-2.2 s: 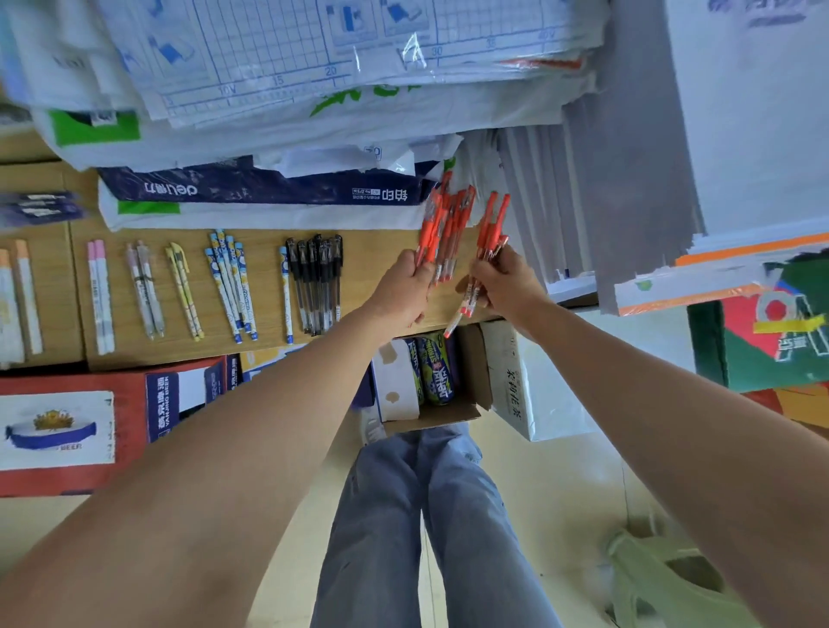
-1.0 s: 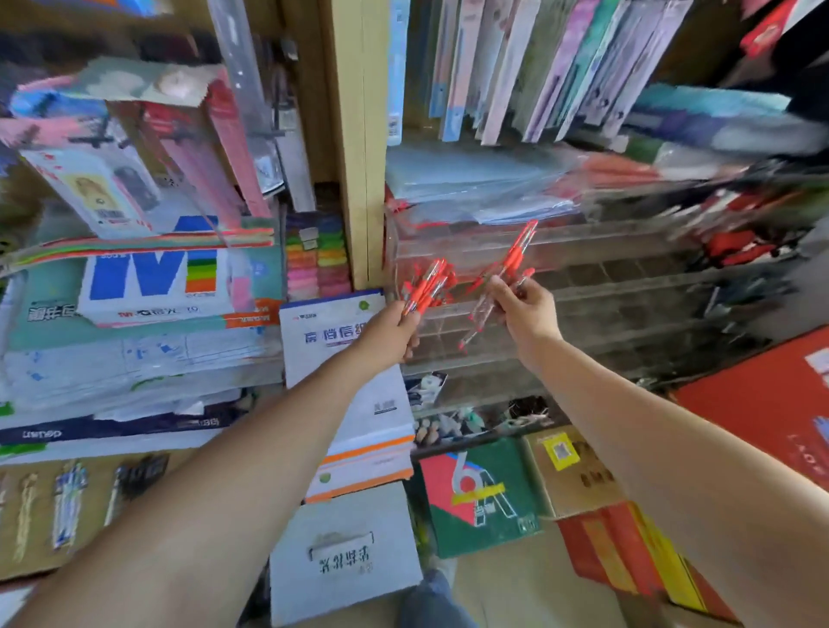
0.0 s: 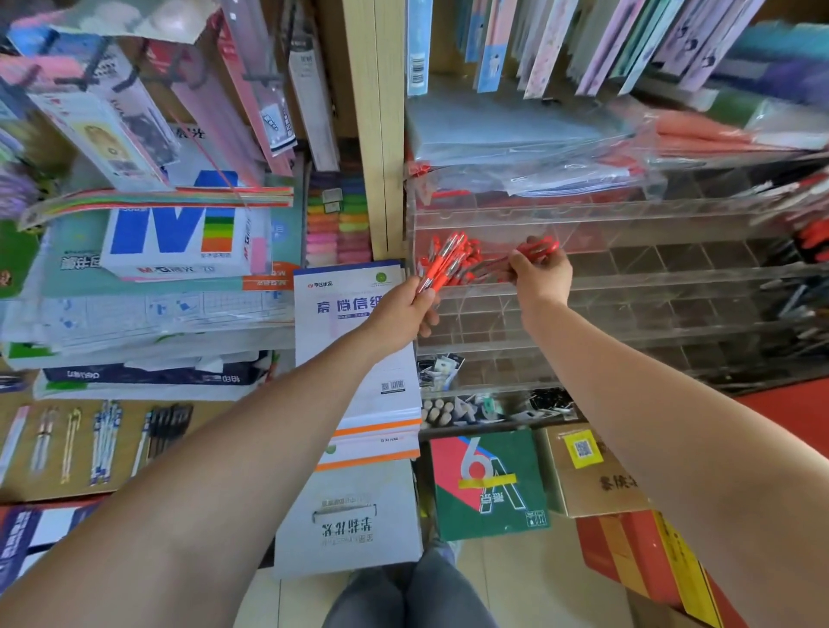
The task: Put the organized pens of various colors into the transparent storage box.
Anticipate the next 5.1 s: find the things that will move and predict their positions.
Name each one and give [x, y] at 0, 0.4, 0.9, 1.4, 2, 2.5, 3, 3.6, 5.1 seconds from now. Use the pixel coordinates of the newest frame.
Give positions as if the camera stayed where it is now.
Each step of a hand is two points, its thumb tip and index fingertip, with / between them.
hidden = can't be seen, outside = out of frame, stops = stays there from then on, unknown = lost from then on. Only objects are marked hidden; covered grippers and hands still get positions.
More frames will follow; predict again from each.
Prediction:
bunch of red pens: [438, 267] [458, 268] [554, 267] [503, 265] stops
bunch of red pens: [243, 415] [243, 415] [243, 415] [243, 415] [243, 415] [243, 415] [243, 415] [253, 412] [148, 344]
bunch of red pens: [258, 409] [258, 409] [258, 409] [258, 409] [258, 409] [258, 409] [258, 409] [270, 406] [201, 357]
left hand: [432, 286]/[437, 298] [451, 288]/[457, 301] [478, 296]/[474, 274] [455, 309]/[475, 260] [436, 288]/[447, 278] [201, 357]/[207, 354] [196, 432]/[202, 432] [258, 409]/[250, 403] [157, 342]/[167, 345]
right hand: [512, 256]/[520, 246] [516, 250]/[525, 268] [554, 252]/[557, 265] [522, 246]/[541, 240] [517, 256]/[520, 256] [202, 351]/[193, 360] [240, 421]/[240, 425] [256, 402]/[268, 415] [202, 360]/[190, 374]

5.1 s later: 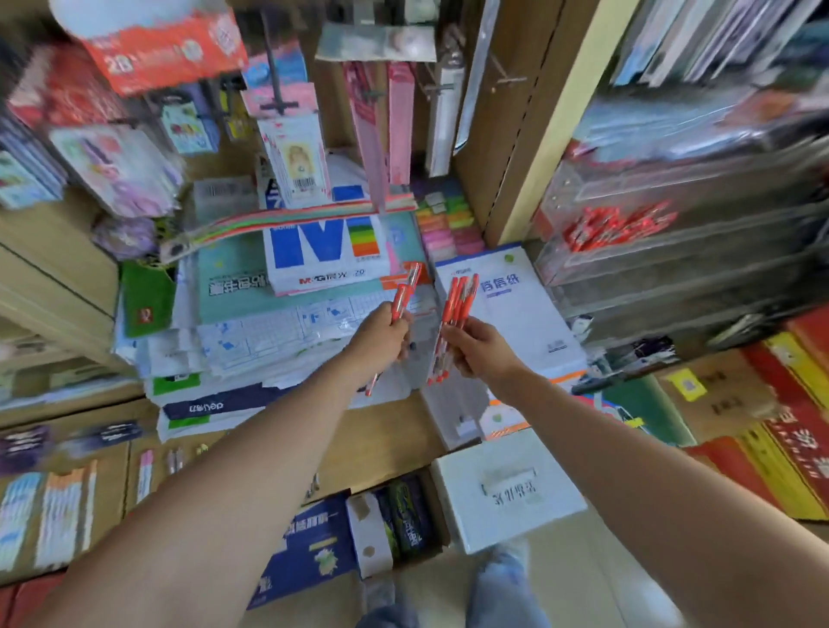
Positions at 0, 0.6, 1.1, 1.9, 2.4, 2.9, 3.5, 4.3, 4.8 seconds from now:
bunch of red pens: [394, 324] [590, 250] [634, 248] [652, 236] [635, 230] [626, 243] [653, 250] [708, 191] [656, 225]
bunch of red pens: [452, 324] [625, 239] [682, 218] [712, 215] [720, 191] [677, 214] [662, 225] stops
left hand: [399, 321]/[410, 321] [625, 253]/[618, 261] [698, 243]/[667, 255] [712, 237]/[685, 242] [675, 217]/[682, 228] [671, 230]/[673, 244] [713, 230]/[710, 243] [690, 232]/[661, 218] [684, 235]/[661, 214]
right hand: [446, 329]/[450, 339] [621, 239]/[624, 251] [678, 222]/[680, 230] [715, 205]/[713, 206] [720, 181]/[729, 182] [684, 205]/[680, 207] [730, 190]/[717, 201] [754, 167]/[758, 170] [701, 207]/[704, 205]

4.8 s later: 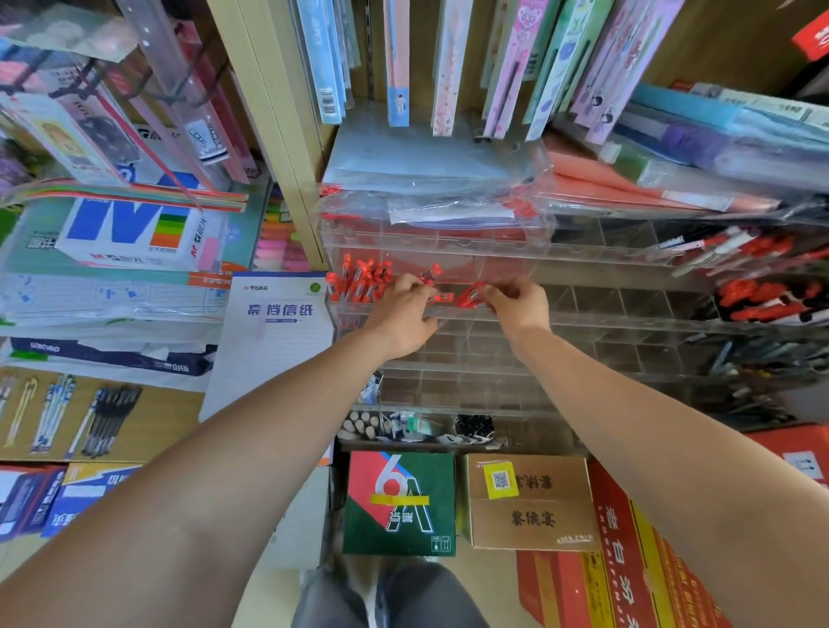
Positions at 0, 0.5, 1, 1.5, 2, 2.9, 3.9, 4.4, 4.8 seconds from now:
bunch of black pens: [105, 420] [105, 420] [105, 420] [105, 420] [105, 420] [118, 406] [126, 415] [83, 386] [35, 380]
bunch of black pens: [122, 420] [122, 420] [122, 420] [122, 420] [122, 420] [154, 417] [155, 417] [101, 397] [47, 399]
left hand: [436, 315]/[434, 284] [349, 324]/[358, 324] [59, 420]/[72, 422] [8, 445]/[25, 448] [70, 435]/[77, 430] [125, 425]/[106, 410] [122, 427]/[119, 432] [93, 392]/[91, 407] [43, 390]/[54, 396]
right hand: [485, 288]/[487, 287] [398, 310]/[388, 307] [83, 402]/[74, 400] [55, 431]/[50, 433] [100, 423]/[111, 426] [149, 419]/[174, 410] [157, 420]/[170, 415] [120, 384]/[124, 389] [90, 381]/[89, 379]

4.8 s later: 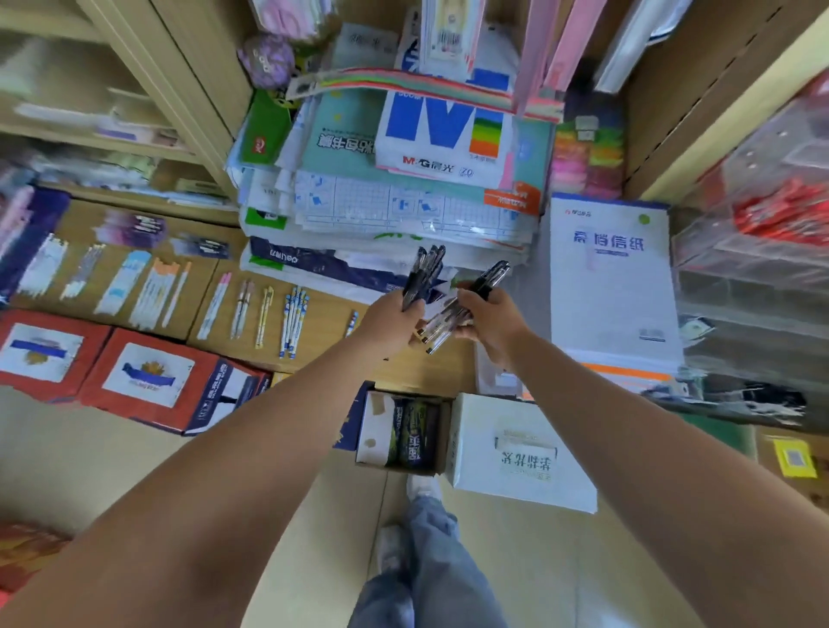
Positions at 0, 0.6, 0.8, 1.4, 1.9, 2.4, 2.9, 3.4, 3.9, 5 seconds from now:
bunch of black pens: [417, 285] [630, 296] [745, 284] outside outside outside outside outside outside outside
bunch of black pens: [462, 307] [701, 300] [826, 291] outside outside outside outside stops
left hand: [424, 297]/[423, 306] [650, 335]/[637, 341] [769, 313]/[747, 323] outside outside outside outside outside outside outside
right hand: [458, 295]/[454, 292] [680, 288]/[674, 299] [800, 283]/[789, 293] outside outside outside outside outside outside outside

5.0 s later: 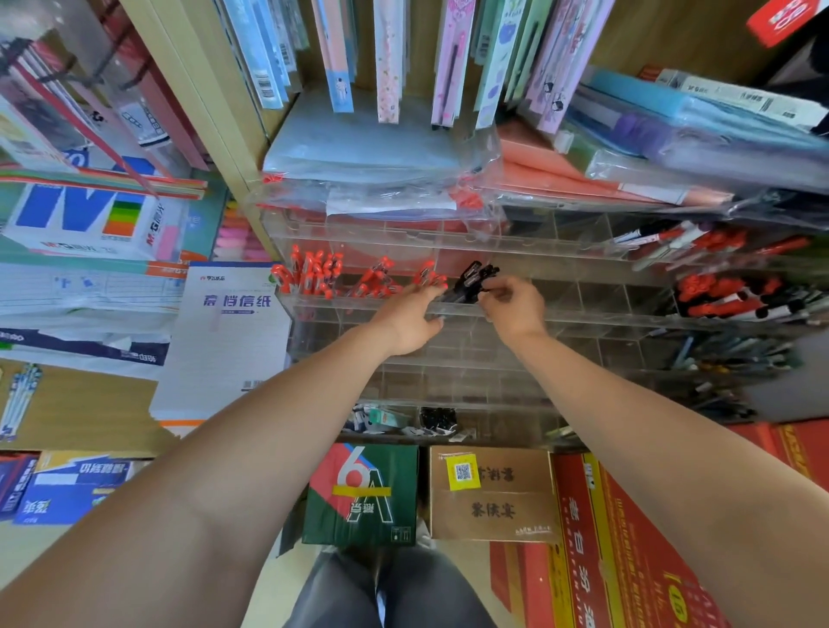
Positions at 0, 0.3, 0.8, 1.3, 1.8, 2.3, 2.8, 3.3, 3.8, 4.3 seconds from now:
bunch of blue patterned pens: [19, 400] [19, 400] [19, 400] [19, 400] [19, 400] [20, 397] [40, 394] [36, 400] [37, 406] outside
bunch of yellow pens: outside outside outside outside outside outside [4, 389] outside outside outside
left hand: [444, 317]/[445, 281] [391, 318]/[401, 305] [44, 411]/[64, 399] outside outside outside outside outside outside outside
right hand: [483, 297]/[481, 289] [445, 301]/[440, 297] [96, 396]/[88, 392] outside outside [0, 402]/[49, 382] [30, 404]/[49, 388] [35, 411]/[46, 394] [26, 409]/[42, 404] outside

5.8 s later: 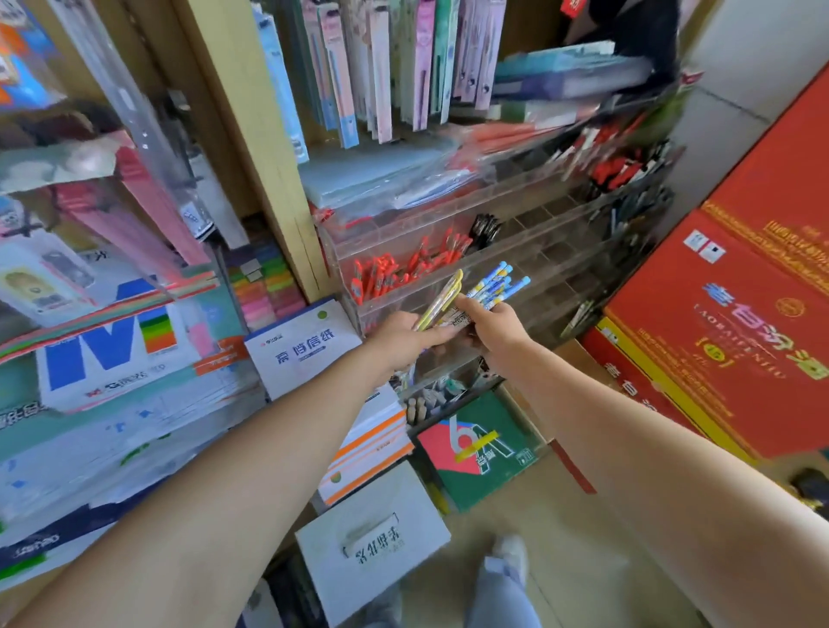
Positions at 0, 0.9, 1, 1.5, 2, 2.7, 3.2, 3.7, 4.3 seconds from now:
bunch of blue patterned pens: [482, 294] [541, 197] [536, 201] [511, 227] [514, 223] [514, 223] [514, 223] [514, 223] hidden
bunch of yellow pens: [437, 307] [474, 242] [474, 243] [491, 236] [549, 211] [528, 221] [543, 213] [543, 213] hidden
left hand: [456, 325]/[447, 336] [493, 244]/[498, 250] [493, 244]/[498, 250] [511, 234]/[513, 246] [543, 228]/[526, 223] [532, 258]/[512, 231] [511, 265]/[507, 258] [311, 480]/[321, 480] outside
right hand: [454, 297]/[464, 314] [528, 200]/[542, 202] [522, 205]/[534, 205] [524, 203]/[535, 209] [563, 186]/[570, 188] [559, 206]/[553, 202] [549, 221]/[541, 218] [359, 428]/[349, 431] outside

